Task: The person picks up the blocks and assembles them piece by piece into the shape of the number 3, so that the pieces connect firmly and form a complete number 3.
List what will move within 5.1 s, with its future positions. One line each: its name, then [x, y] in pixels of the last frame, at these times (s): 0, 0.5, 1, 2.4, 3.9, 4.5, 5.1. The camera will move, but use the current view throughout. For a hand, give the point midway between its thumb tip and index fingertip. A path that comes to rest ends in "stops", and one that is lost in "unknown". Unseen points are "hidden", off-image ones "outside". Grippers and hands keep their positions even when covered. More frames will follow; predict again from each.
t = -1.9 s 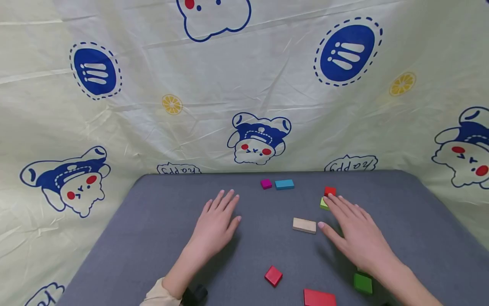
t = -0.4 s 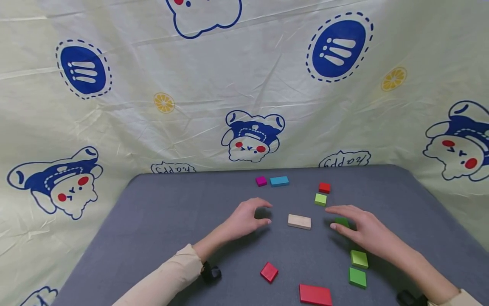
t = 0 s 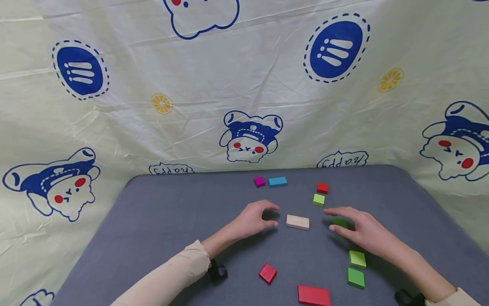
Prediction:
natural wood rectangular block: [298, 222] [298, 222] [298, 223] [279, 222] [250, 226] stops
left hand: [287, 216] [296, 218] [300, 220] [282, 221] [254, 225] stops
right hand: [334, 219] [334, 220] [334, 221] [327, 218] [340, 220] [345, 222] [345, 224]

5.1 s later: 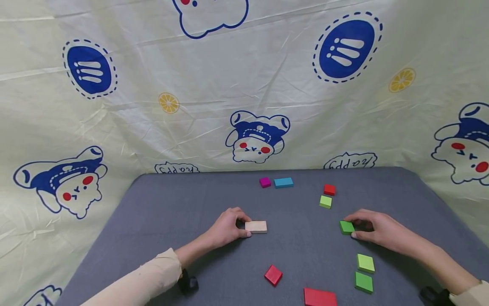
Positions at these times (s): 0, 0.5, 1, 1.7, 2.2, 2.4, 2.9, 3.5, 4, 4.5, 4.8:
green square block: [347, 227] [344, 226] [332, 225] [317, 226] [305, 228] [301, 228] [292, 229] [282, 227] [275, 227] [272, 227] [271, 228]
right hand: [352, 227] [349, 226] [339, 225] [325, 226] [313, 227] [309, 227] [301, 228] [290, 227] [283, 227] stops

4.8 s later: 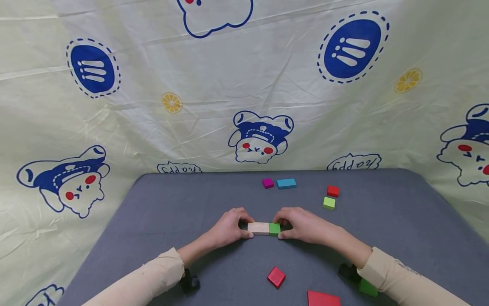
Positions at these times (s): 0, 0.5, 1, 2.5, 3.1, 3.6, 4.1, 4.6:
right hand: [283, 229] [284, 229] [283, 229] [318, 210] [332, 205] stops

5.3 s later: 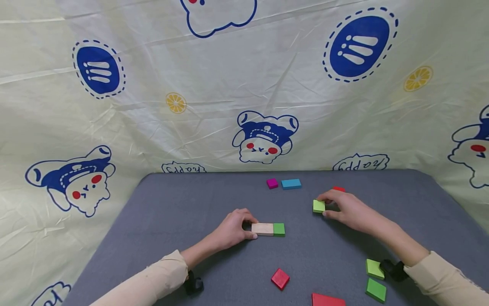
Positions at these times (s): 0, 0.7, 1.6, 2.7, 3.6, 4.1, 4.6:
lime green square block: [319, 207] [303, 209] [288, 214] [282, 217] [279, 218] stops
right hand: [328, 207] [312, 210] [296, 214] [291, 217] stops

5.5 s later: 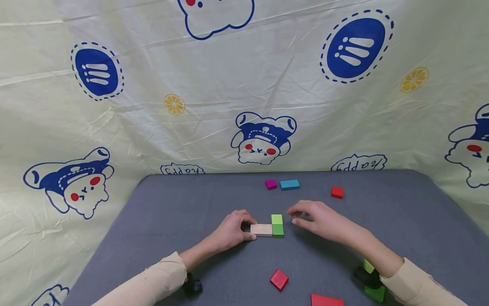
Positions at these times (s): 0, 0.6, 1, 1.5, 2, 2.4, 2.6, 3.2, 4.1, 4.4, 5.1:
lime green square block: [368, 267] [368, 267] [368, 267] [368, 267] [368, 267] [368, 267] [368, 267] [373, 268] [367, 260] [356, 256] [330, 250]
right hand: [298, 217] [312, 231] [320, 237] [332, 244] [346, 250] [358, 256] [364, 259] [376, 266] [370, 260] [360, 256] [336, 250]

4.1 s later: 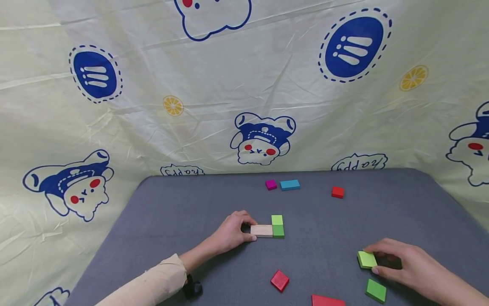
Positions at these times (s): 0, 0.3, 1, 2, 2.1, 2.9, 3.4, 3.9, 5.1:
lime green square block: [367, 260] [356, 257] [330, 250] [304, 247] [302, 247] [288, 242] [284, 244] [282, 244] [278, 242]
right hand: [371, 260] [361, 256] [337, 251] [313, 247] [311, 246] [298, 242] [294, 244] [292, 244] [289, 242]

